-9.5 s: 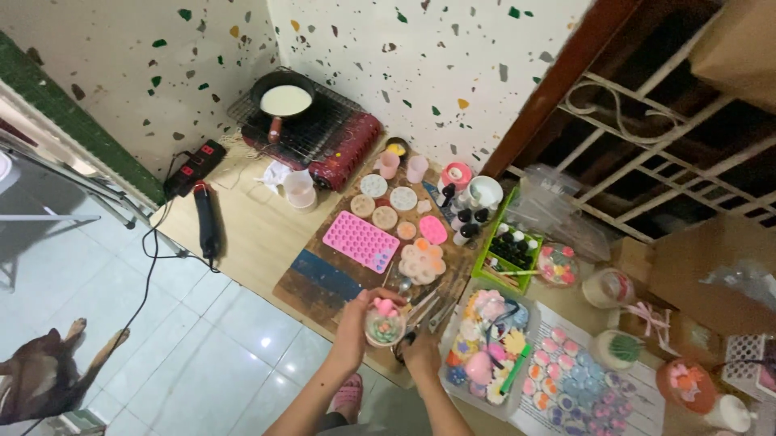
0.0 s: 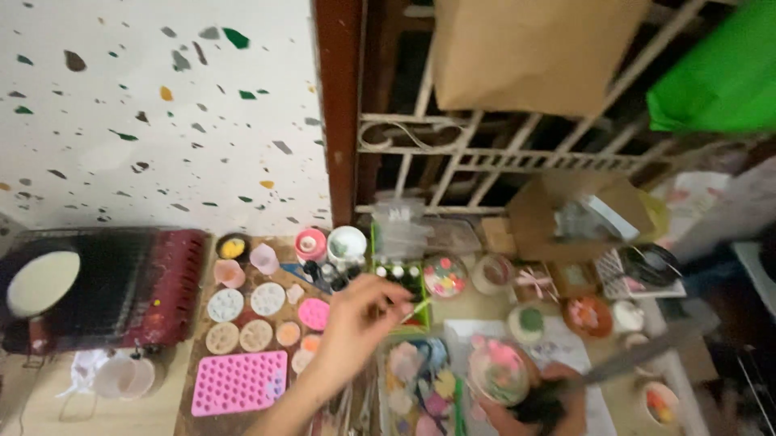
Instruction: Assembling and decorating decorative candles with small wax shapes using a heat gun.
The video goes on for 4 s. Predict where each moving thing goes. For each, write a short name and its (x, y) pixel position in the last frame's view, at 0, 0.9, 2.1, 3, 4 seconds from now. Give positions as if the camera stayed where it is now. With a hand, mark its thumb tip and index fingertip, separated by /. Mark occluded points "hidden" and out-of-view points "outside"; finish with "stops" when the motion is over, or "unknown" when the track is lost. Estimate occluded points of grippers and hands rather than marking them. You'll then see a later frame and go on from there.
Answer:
large black-handled scissors: hidden outside outside outside (367, 428)
left hand: (399, 307)/(401, 294) outside outside outside outside/(234, 407)

